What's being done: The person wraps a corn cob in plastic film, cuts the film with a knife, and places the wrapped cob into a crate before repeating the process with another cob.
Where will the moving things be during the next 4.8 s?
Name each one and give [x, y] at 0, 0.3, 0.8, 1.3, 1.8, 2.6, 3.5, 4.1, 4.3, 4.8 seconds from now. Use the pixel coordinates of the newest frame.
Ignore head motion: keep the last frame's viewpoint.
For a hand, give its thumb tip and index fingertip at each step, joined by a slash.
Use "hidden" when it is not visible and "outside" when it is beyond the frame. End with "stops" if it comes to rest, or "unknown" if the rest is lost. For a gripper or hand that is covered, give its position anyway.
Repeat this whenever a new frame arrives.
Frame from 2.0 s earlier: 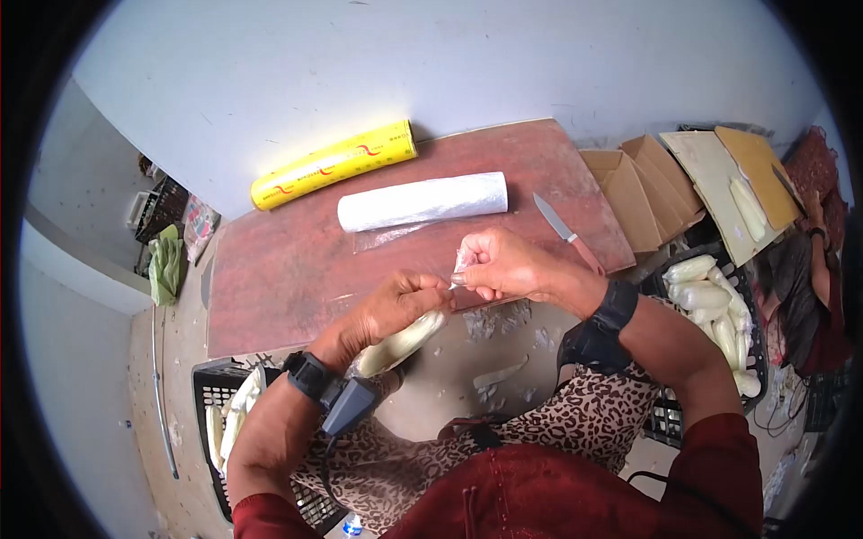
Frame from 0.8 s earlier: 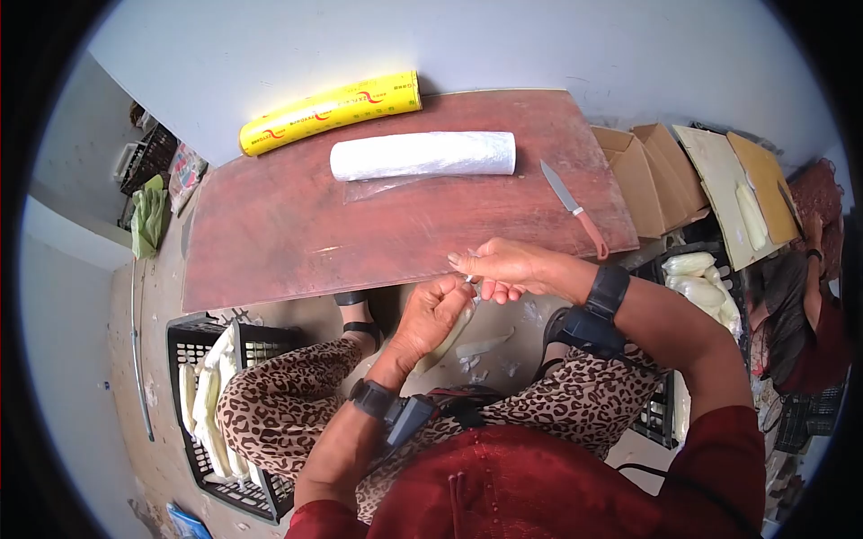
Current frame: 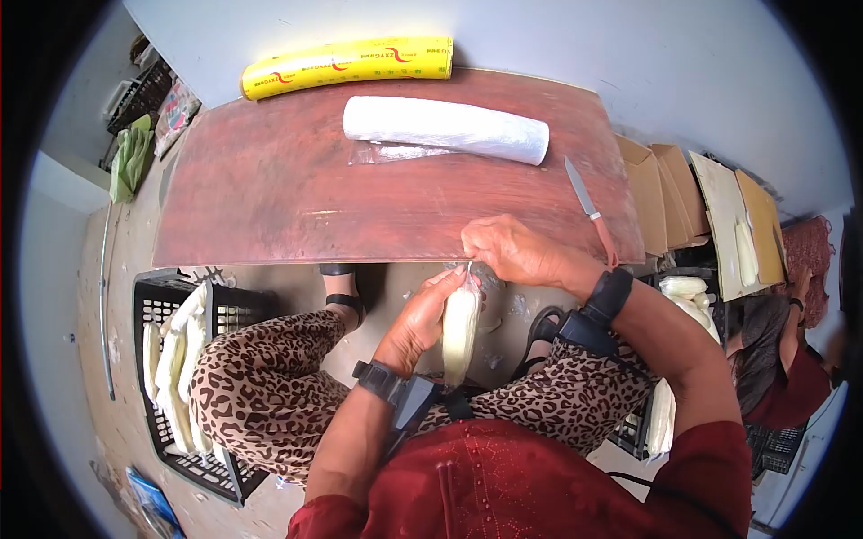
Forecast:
film-wrapped corn cob: [458, 330] [458, 324] [458, 318] [456, 315] [456, 316] [457, 314] [457, 314] [457, 316] [453, 317] [456, 349]
knife with reddish handle: [593, 214] [593, 214] [593, 214] [589, 215] [567, 217] [495, 256] [489, 256] [487, 258] [502, 267] [540, 239]
left hand: [458, 267]/[476, 279] [460, 260]/[472, 273] [468, 256]/[472, 268] [464, 253]/[471, 267] [465, 253]/[470, 266] [467, 251]/[478, 262] [465, 255]/[476, 267] [466, 256]/[475, 267] [463, 259]/[472, 268] [479, 305]/[483, 313]
right hand: [478, 255]/[480, 253] [474, 245]/[474, 243] [494, 220]/[501, 218] [600, 228]/[613, 234] [581, 236]/[588, 232] [516, 277]/[516, 265] [508, 275]/[512, 265] [518, 285]/[512, 269] [532, 293]/[532, 283] [557, 259]/[558, 250]

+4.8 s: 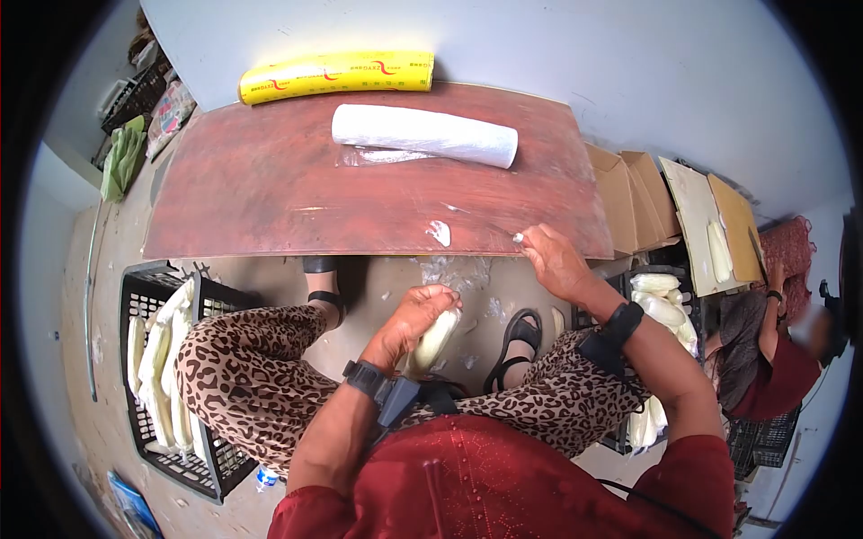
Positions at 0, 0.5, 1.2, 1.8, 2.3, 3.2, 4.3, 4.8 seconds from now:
film-wrapped corn cob: [433, 340] [450, 325] [474, 324] [481, 287] [465, 303] [463, 306] [478, 323] [436, 303]
knife with reddish handle: [512, 236] [524, 211] [539, 219] stops
left hand: [454, 297]/[458, 305] [455, 259]/[471, 282] [475, 254]/[488, 268] [498, 318]/[470, 267] [455, 268]/[470, 265] [455, 272]/[469, 265] [504, 356]/[490, 255] [456, 279]/[425, 228]
right hand: [527, 251]/[528, 243] [514, 224]/[523, 215] [489, 268]/[493, 277] [498, 256]/[504, 260] [492, 244]/[505, 243] [484, 244]/[495, 244] [483, 283]/[465, 257] [457, 231]/[462, 216]

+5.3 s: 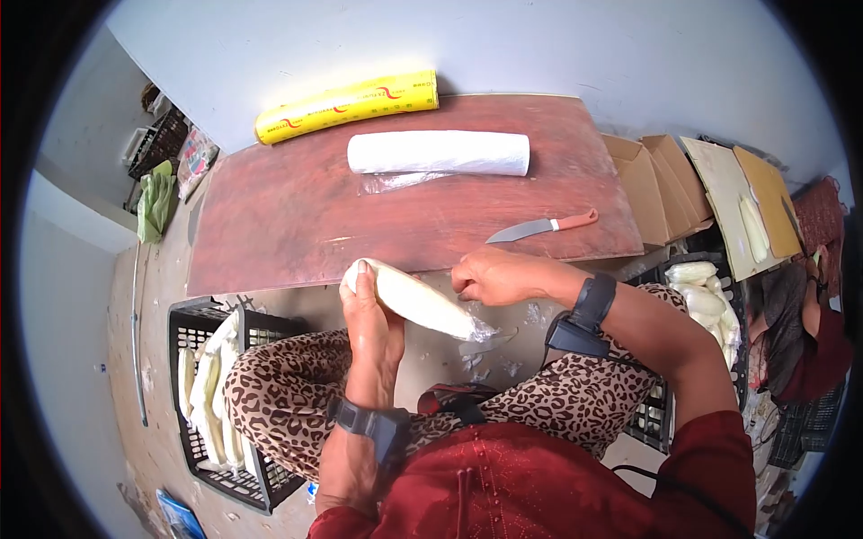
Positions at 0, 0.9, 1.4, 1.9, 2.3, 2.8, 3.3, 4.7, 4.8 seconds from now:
film-wrapped corn cob: [413, 299] [399, 280] [400, 273] [407, 246] [441, 202] [449, 217] [438, 343] [418, 335] [418, 338]
left hand: [363, 268]/[367, 266] [336, 260]/[348, 255] [336, 260]/[347, 251] [347, 252]/[355, 243] [319, 213]/[379, 220] [353, 190]/[397, 228] [485, 335]/[491, 313] [462, 316]/[458, 319] [461, 322]/[453, 325]
right hand: [468, 297]/[466, 293] [485, 303]/[490, 297] [443, 286]/[457, 252] [470, 232]/[458, 238] [522, 175]/[497, 178] [536, 190]/[509, 190] [482, 292]/[454, 292] [478, 248]/[479, 252] [506, 193]/[506, 202]

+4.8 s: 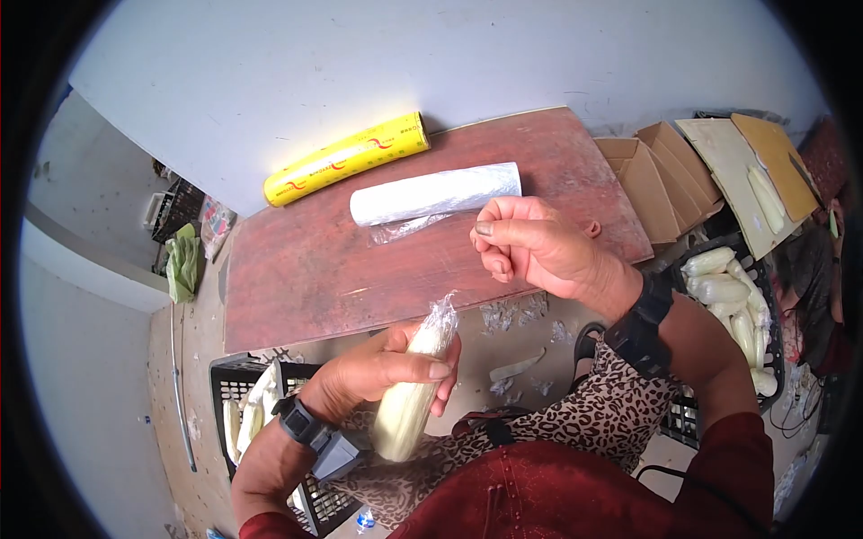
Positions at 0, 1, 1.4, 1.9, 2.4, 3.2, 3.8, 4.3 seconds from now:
film-wrapped corn cob: [414, 383] [408, 379] [417, 360] [427, 352] [420, 360] [406, 368] [421, 347] [420, 353]
left hand: [448, 367]/[447, 367] [441, 364]/[446, 367] [452, 342]/[462, 332] [444, 333]/[461, 305] [446, 317]/[465, 313] [415, 307]/[463, 339] [440, 316]/[459, 304] [461, 336]/[462, 311]
right hand: [477, 243]/[481, 249] [460, 337]/[425, 303] [453, 286]/[456, 289] [459, 285]/[460, 284] [465, 273]/[454, 274] [455, 285]/[455, 283] [463, 280]/[467, 274] [463, 288]/[459, 280]

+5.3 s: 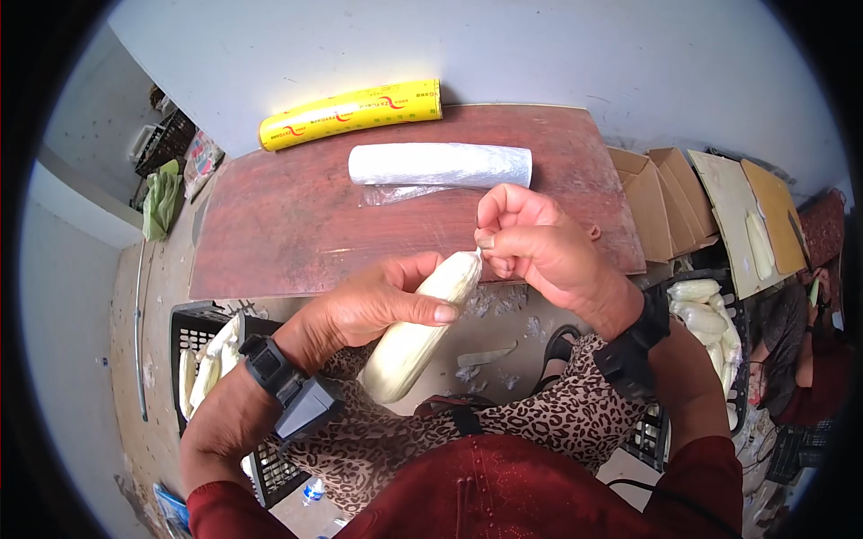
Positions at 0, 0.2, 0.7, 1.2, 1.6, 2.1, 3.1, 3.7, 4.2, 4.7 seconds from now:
film-wrapped corn cob: [421, 326] [426, 315] [419, 315] [416, 306] [406, 311] [405, 309] [416, 324] [404, 302] [402, 298] [376, 285]
left hand: [455, 309]/[467, 277] [458, 305]/[467, 273] [455, 322]/[454, 285] [458, 313]/[447, 284] [451, 304]/[442, 286] [449, 313]/[439, 285] [448, 349]/[453, 309] [449, 286]/[443, 272] [404, 220]/[442, 252] [363, 193]/[400, 244]
right hand: [485, 242]/[483, 225] [484, 237]/[483, 222] [477, 241]/[480, 229] [479, 246]/[473, 244] [487, 246]/[470, 241] [485, 254]/[470, 247] [472, 301]/[460, 281] [456, 263]/[450, 228] [431, 284]/[427, 222] [429, 283]/[427, 206]

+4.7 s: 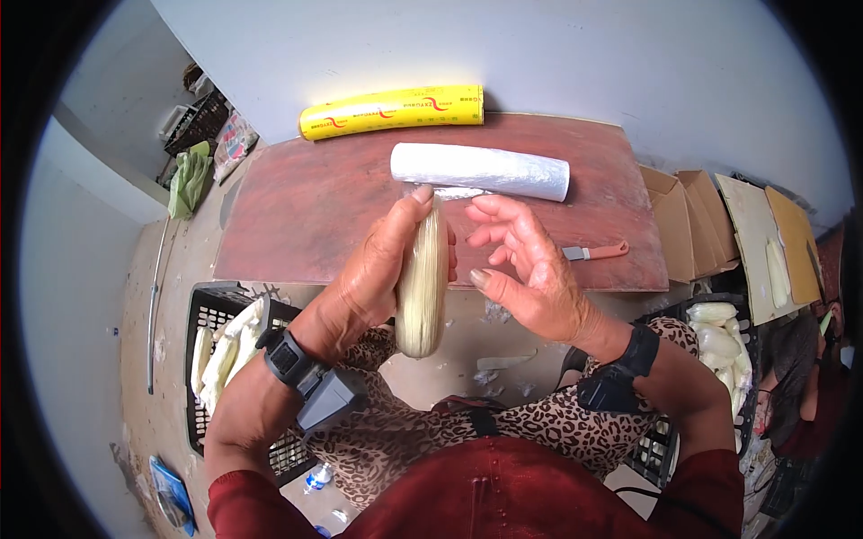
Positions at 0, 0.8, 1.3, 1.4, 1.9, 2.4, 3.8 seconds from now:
film-wrapped corn cob: [422, 276] [187, 395] [216, 439] [219, 441] hidden hidden hidden
left hand: [419, 187]/[448, 239] [147, 372]/[166, 373] [196, 413]/[210, 425] [198, 416]/[212, 426] [192, 359]/[192, 375] [192, 339]/[189, 350] [211, 322]/[203, 322]
right hand: [474, 279]/[478, 206] [492, 278]/[474, 254] [473, 298]/[456, 282] [472, 302]/[456, 287] [466, 310]/[450, 295] [467, 313]/[452, 300] [475, 309]/[467, 302]

